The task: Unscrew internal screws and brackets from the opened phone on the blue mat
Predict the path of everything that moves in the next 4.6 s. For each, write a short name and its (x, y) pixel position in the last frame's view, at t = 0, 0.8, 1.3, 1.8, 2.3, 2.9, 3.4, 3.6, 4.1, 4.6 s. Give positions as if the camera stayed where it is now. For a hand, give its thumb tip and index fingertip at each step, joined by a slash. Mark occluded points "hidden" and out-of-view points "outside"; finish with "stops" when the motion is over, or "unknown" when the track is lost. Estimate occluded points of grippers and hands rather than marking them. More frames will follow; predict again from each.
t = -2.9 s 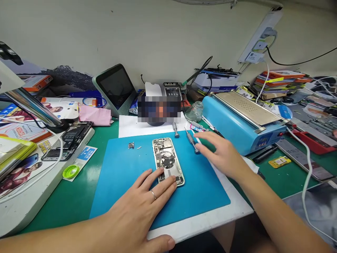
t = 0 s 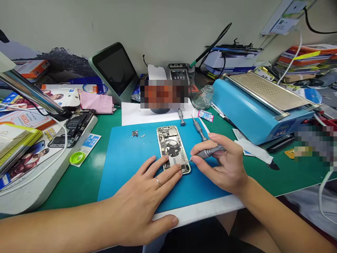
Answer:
silver precision screwdriver: (207, 153) (204, 155) (204, 156) (202, 155) stops
right hand: (195, 156)/(207, 136) (192, 159)/(199, 139) (192, 161)/(200, 139) (190, 159)/(198, 137) (191, 159)/(200, 137) (189, 160)/(196, 139) (191, 159)/(199, 139) (190, 160)/(196, 139) (190, 159)/(196, 139) (192, 158)/(201, 137)

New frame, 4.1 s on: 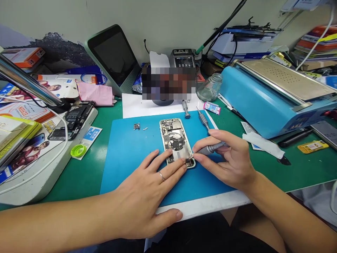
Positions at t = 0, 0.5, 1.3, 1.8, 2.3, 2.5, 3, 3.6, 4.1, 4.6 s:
silver precision screwdriver: (210, 149) (211, 148) (194, 164) (192, 161) (201, 138) (204, 135) (237, 127) (225, 135) (219, 132) (219, 129)
right hand: (196, 153)/(206, 132) (198, 152)/(212, 129) (189, 159)/(185, 160) (191, 154)/(189, 161) (202, 135)/(195, 138) (204, 133)/(196, 135) (227, 130)/(231, 111) (212, 136)/(216, 126) (209, 136)/(223, 118) (207, 134)/(217, 114)

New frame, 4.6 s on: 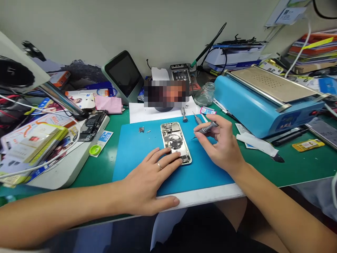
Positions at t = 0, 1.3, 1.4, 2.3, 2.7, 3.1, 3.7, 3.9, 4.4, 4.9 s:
silver precision screwdriver: (206, 129) (208, 128) (208, 128) (202, 124) (201, 128) (198, 129) (197, 130) (197, 129) (199, 130) (207, 134)
left hand: (177, 200)/(184, 162) (184, 165)/(186, 157) (184, 165)/(186, 156) (179, 148)/(182, 144) (179, 148)/(183, 148) (180, 149)/(184, 153) (180, 149)/(182, 155) (180, 148)/(181, 155) (178, 146)/(179, 154) (175, 139)/(176, 147)
right hand: (198, 134)/(203, 117) (200, 132)/(208, 114) (201, 132)/(208, 114) (194, 126)/(206, 106) (194, 128)/(204, 111) (191, 130)/(201, 112) (189, 131)/(200, 113) (189, 131)/(200, 113) (190, 132)/(204, 117) (195, 136)/(214, 125)

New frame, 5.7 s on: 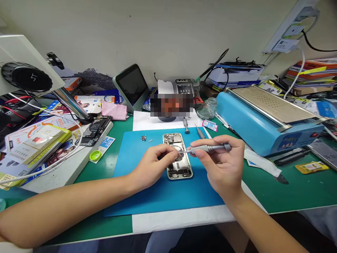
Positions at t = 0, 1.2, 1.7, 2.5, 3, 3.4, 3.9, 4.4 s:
left hand: (180, 152)/(178, 159) (180, 151)/(179, 159) (180, 152)/(177, 161) (178, 153)/(177, 161) (178, 156)/(177, 163) (179, 158)/(178, 166) stops
right hand: (195, 150)/(215, 142) (196, 149)/(215, 141) (195, 149)/(215, 141) (193, 152)/(210, 132) (195, 151)/(220, 126) (195, 149)/(213, 127) stops

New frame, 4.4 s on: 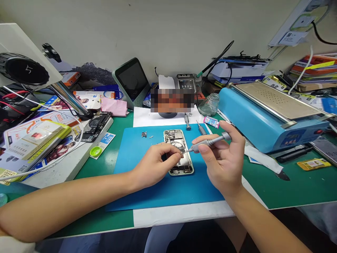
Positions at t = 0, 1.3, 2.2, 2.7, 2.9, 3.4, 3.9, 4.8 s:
silver precision screwdriver: (208, 142) (211, 142) (223, 144) (212, 152) (210, 151) (198, 157) (198, 158) (200, 154)
left hand: (181, 154)/(181, 162) (180, 153)/(182, 160) (187, 178)/(191, 173) (186, 179)/(188, 174) (183, 176)/(185, 169) (182, 176)/(187, 158) (180, 168)/(184, 160) (191, 202)/(187, 169)
right hand: (199, 144)/(217, 124) (202, 144)/(221, 123) (213, 144)/(235, 127) (204, 153)/(214, 133) (202, 153)/(212, 134) (191, 160)/(199, 141) (191, 161)/(199, 141) (193, 157)/(202, 137)

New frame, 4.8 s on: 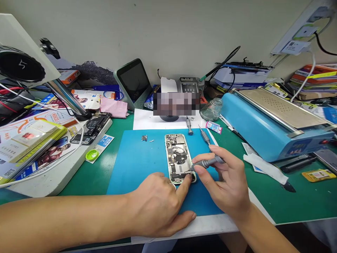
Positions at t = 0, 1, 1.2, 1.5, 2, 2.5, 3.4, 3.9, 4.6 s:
silver precision screwdriver: (206, 163) (204, 162) (204, 163) (205, 163) (205, 162) (204, 162) (202, 163) (192, 165) (190, 166)
left hand: (193, 214)/(189, 177) (193, 212)/(187, 177) (191, 212)/(187, 176) (192, 212)/(188, 175) (191, 213)/(187, 175) (192, 213)/(188, 176) (192, 211)/(187, 175) (191, 211)/(184, 184) (191, 211)/(184, 183)
right hand: (197, 165)/(209, 145) (197, 166)/(209, 145) (197, 166)/(211, 145) (198, 167)/(213, 145) (198, 165)/(213, 144) (196, 166)/(211, 146) (194, 167)/(208, 146) (188, 170)/(195, 150) (186, 170)/(191, 152)

